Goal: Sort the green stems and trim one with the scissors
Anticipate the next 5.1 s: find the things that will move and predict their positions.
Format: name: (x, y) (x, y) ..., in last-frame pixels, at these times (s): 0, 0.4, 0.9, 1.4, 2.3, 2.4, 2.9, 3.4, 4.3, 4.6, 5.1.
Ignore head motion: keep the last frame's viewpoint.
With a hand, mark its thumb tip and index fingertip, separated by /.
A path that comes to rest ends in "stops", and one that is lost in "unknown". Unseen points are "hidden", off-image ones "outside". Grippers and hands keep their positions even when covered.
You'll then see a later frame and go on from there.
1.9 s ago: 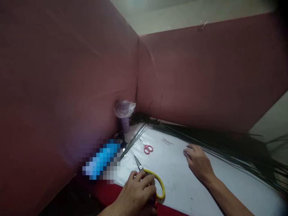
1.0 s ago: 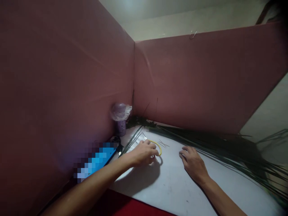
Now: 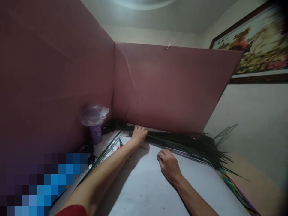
fanned bunch of green leaves: (176, 140) (177, 129) (174, 142) (179, 140) (180, 130) (181, 124) (174, 130) (175, 134) hidden hidden hidden
left hand: (144, 134)/(146, 134) (148, 135)/(148, 135) (157, 152)/(150, 155) (153, 162)/(147, 163) (149, 156)/(145, 151) (146, 145)/(145, 143) (142, 131)/(144, 127) (150, 143)/(151, 140) (158, 146)/(158, 144) (163, 148)/(162, 147) (141, 132)/(139, 129)
right hand: (159, 156)/(157, 158) (157, 153)/(158, 157) (169, 155)/(171, 155) (168, 160)/(173, 155) (155, 169)/(155, 172) (154, 173)/(153, 178) (152, 175)/(152, 182) stops

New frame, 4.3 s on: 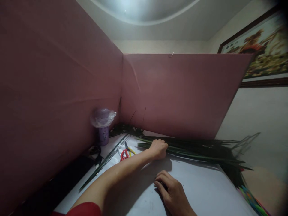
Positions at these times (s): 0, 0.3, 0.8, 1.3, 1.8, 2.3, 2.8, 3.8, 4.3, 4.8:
thick bundle of green leaves: (191, 151) (191, 151) (186, 150) (186, 150) (187, 151) (182, 152) (183, 153) (183, 154) (183, 151) (181, 149)
left hand: (164, 151)/(164, 149) (170, 153)/(169, 153) (147, 136)/(145, 133) (144, 133)/(143, 131) (163, 150)/(163, 150) (158, 152)/(157, 152) (157, 153)/(156, 148) (157, 154)/(157, 153) (157, 147)/(157, 147) (152, 147)/(155, 148)

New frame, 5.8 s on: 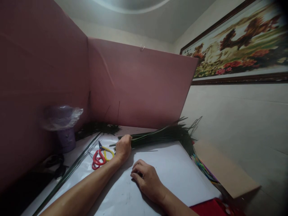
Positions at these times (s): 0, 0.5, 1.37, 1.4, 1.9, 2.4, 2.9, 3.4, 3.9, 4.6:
thick bundle of green leaves: (152, 137) (154, 145) (154, 139) (155, 139) (153, 127) (157, 119) (152, 116) (140, 133) (138, 140) (139, 142)
left hand: (130, 138)/(130, 140) (136, 144)/(135, 144) (138, 146)/(137, 147) (138, 145)/(137, 147) (134, 139)/(134, 138) (133, 135)/(134, 134) (140, 132)/(142, 137) (141, 157)/(138, 154) (138, 166)/(136, 161) (142, 168)/(136, 158)

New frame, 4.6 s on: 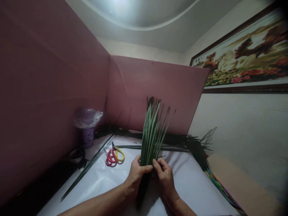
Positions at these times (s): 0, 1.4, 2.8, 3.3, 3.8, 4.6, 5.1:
thick bundle of green leaves: (150, 144) (150, 145) (154, 145) (155, 146) (155, 146) (151, 153) (151, 153)
single long green leaf: hidden hidden hidden hidden hidden (164, 148) (161, 154)
left hand: (153, 168)/(147, 159) (153, 166)/(147, 158) (150, 161)/(150, 162) (154, 164)/(149, 162) (156, 177)/(156, 172) (155, 168)/(156, 167) (155, 167)/(157, 170)
right hand: (154, 161)/(156, 169) (156, 160)/(156, 160) (153, 161)/(151, 160) (154, 161)/(152, 159) (160, 157)/(156, 161) (157, 159)/(156, 164) (156, 159)/(154, 163)

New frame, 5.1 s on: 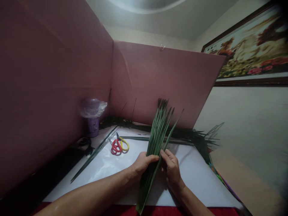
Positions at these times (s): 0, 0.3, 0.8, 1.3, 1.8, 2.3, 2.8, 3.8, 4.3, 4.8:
thick bundle of green leaves: (155, 144) (155, 144) (150, 141) (151, 142) (144, 137) (138, 113) (139, 69) (166, 136) stops
single long green leaf: (166, 145) (167, 146) (180, 142) (173, 139) (180, 142) (179, 147) (203, 139) (189, 134) (167, 146) (164, 153)
left hand: (159, 158)/(161, 160) (160, 157)/(161, 162) (156, 151)/(154, 159) (158, 151)/(155, 162) (153, 144)/(147, 150) (148, 137)/(146, 144) (143, 130)/(141, 134) (149, 136)/(150, 132) (160, 171)/(158, 173) (160, 175)/(158, 176)
right hand: (161, 150)/(159, 154) (162, 150)/(162, 157) (170, 149)/(167, 155) (160, 153)/(158, 160) (170, 150)/(170, 158) (171, 149)/(171, 154) (188, 144)/(183, 150) (176, 146)/(172, 151) (163, 149)/(161, 154) (167, 148)/(162, 148)

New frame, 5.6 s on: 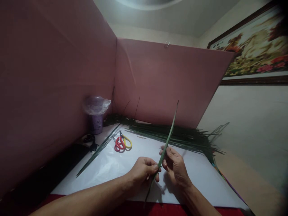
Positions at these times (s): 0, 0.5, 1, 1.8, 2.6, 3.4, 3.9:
single long green leaf: (165, 150) (163, 152) (154, 155) (148, 161) (149, 162) (144, 164) (144, 169)
left hand: (162, 165)/(160, 170) (163, 171)/(160, 176) (157, 156)/(152, 158) (146, 150)/(146, 153) (148, 150)/(143, 153) (137, 136)/(131, 140) (127, 130)/(126, 132)
right hand: (166, 147)/(162, 148) (162, 151)/(161, 148) (152, 157)/(153, 159) (145, 166)/(153, 174) (148, 163)/(150, 172) (145, 171)/(152, 177) (144, 175)/(152, 180)

